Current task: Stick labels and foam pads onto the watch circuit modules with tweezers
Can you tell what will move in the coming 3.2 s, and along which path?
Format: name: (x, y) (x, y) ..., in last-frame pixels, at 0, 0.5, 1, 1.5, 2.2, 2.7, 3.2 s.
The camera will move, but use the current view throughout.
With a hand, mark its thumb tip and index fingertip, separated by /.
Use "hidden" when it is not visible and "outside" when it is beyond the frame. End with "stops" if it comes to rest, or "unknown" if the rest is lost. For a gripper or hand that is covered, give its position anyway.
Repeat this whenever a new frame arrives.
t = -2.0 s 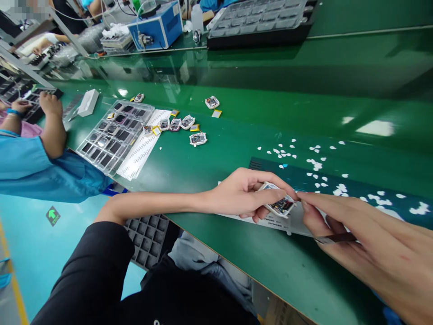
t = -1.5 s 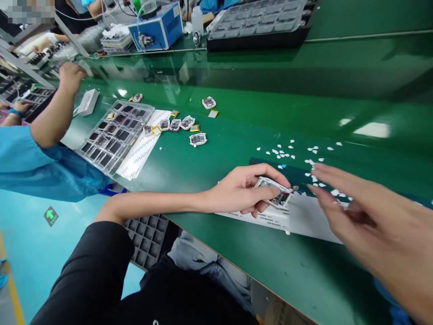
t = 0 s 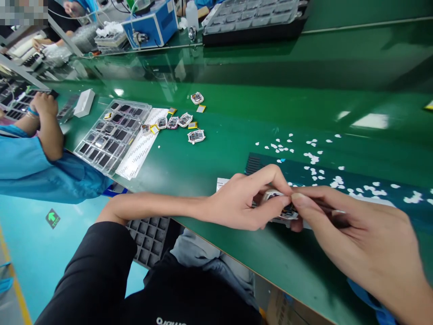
metal tweezers: (335, 213) (371, 217) (360, 203) (368, 188) (355, 178) (375, 172) (362, 193)
white watch circuit module with battery: (280, 205) (283, 201) (278, 176) (283, 231) (282, 222) (282, 227) (293, 194)
left hand: (299, 209)/(286, 196) (301, 206)/(296, 189) (279, 175)/(270, 173) (276, 229)/(286, 222) (277, 220)/(281, 211) (277, 225)/(278, 221) (290, 199)/(305, 188)
right hand: (297, 198)/(284, 198) (298, 191)/(295, 203) outside/(331, 197) (346, 170)/(313, 183) (323, 173)/(311, 196) (345, 168)/(329, 191) (368, 178)/(329, 198)

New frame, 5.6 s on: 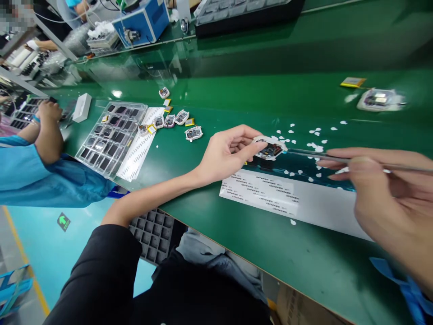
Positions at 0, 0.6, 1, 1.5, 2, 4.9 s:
metal tweezers: hidden (340, 172) (349, 168) (341, 191) hidden hidden
white watch circuit module with battery: (270, 149) (268, 170) (278, 181) (234, 124) (236, 133) (241, 89)
left hand: (278, 148)/(263, 145) (269, 164)/(269, 168) (273, 170)/(276, 174) (243, 127)/(250, 131) (263, 139)/(244, 143) (225, 104)/(232, 95)

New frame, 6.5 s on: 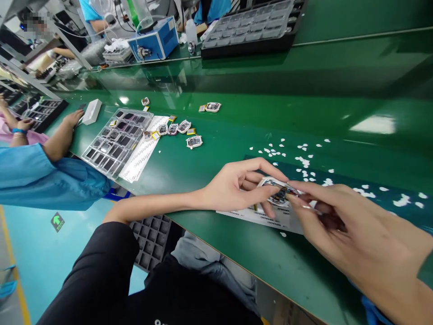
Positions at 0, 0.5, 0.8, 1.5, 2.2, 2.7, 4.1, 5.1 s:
metal tweezers: (315, 210) (315, 223) (310, 215) (318, 213) (330, 215) (323, 226) hidden (279, 230)
white watch circuit module with battery: (276, 190) (265, 187) (262, 187) (261, 189) (263, 191) (268, 201) (267, 196) (259, 194)
left hand: (288, 197)/(283, 184) (273, 189)/(273, 181) (270, 189)/(274, 183) (270, 189)/(263, 186) (271, 191)/(270, 188) (280, 198)/(283, 198) (275, 196)/(278, 193) (277, 200)/(258, 191)
right hand: (294, 193)/(288, 176) (329, 243)/(322, 223) (286, 199)/(272, 183) (291, 202)/(276, 185) (292, 196)/(285, 181) (296, 206)/(288, 179) unknown

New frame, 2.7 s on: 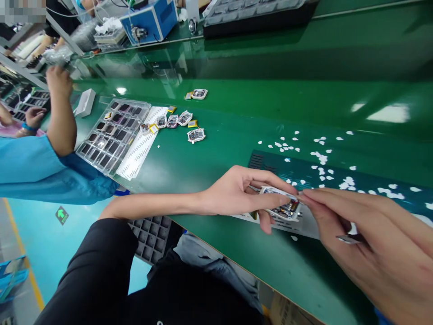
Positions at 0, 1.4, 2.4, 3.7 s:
metal tweezers: (350, 238) hidden (295, 241) (394, 183)
white watch circuit module with battery: (281, 205) (281, 200) (272, 197) (285, 225)
left hand: (296, 203)/(299, 202) (291, 200)/(294, 196) (293, 204)/(269, 192) (279, 224)/(284, 216)

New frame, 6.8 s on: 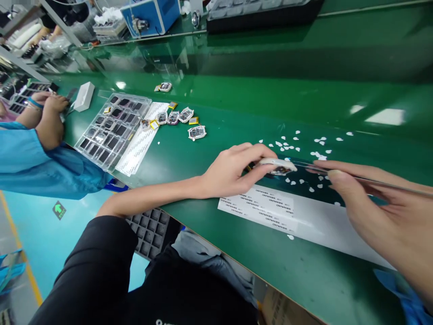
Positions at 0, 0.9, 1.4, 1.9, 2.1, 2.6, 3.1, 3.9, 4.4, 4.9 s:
metal tweezers: (362, 179) (374, 178) (346, 202) (319, 225) (309, 233) (308, 235) (321, 232) (325, 233) (332, 234) (328, 232)
white watch circuit module with battery: (278, 167) (278, 187) (263, 144) (256, 150) (258, 154) (259, 157) (265, 151) (236, 122) (247, 83) (247, 83)
white watch circuit module with battery: (197, 132) (197, 132) (197, 132) (197, 132) (197, 132) (197, 132) (197, 132) hidden hidden (215, 129)
left hand: (278, 167)/(276, 165) (264, 182)/(273, 186) (263, 142)/(264, 152) (286, 152)/(246, 159) (291, 160)/(247, 164) (290, 161)/(248, 166) (298, 158)/(263, 157) (236, 122)/(226, 126) (207, 123)/(207, 120) (213, 132)/(212, 127)

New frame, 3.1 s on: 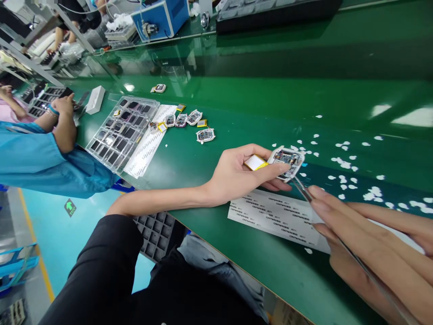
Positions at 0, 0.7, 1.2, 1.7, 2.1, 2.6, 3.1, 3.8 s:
metal tweezers: (348, 251) (353, 252) (362, 255) (357, 252) (364, 255) (340, 226) (332, 230) (345, 224)
white watch circuit module with battery: (287, 162) (249, 127) (262, 87) stops
white watch circuit module with battery: (206, 135) hidden hidden (225, 134) (269, 137) (294, 204) (291, 199) (287, 195)
left hand: (321, 168)/(279, 164) (247, 126)/(237, 130) (216, 127)/(216, 123) (223, 136)/(222, 131) (272, 131)/(258, 128) (296, 211)/(306, 200) (294, 206)/(308, 197) (287, 198)/(304, 193)
right hand: (324, 238)/(317, 211) (331, 233)/(329, 211) (330, 227)/(337, 213) (327, 228)/(331, 217) (328, 226)/(327, 209) (317, 212)/(320, 204) (313, 210)/(308, 199) (328, 207)/(316, 199)

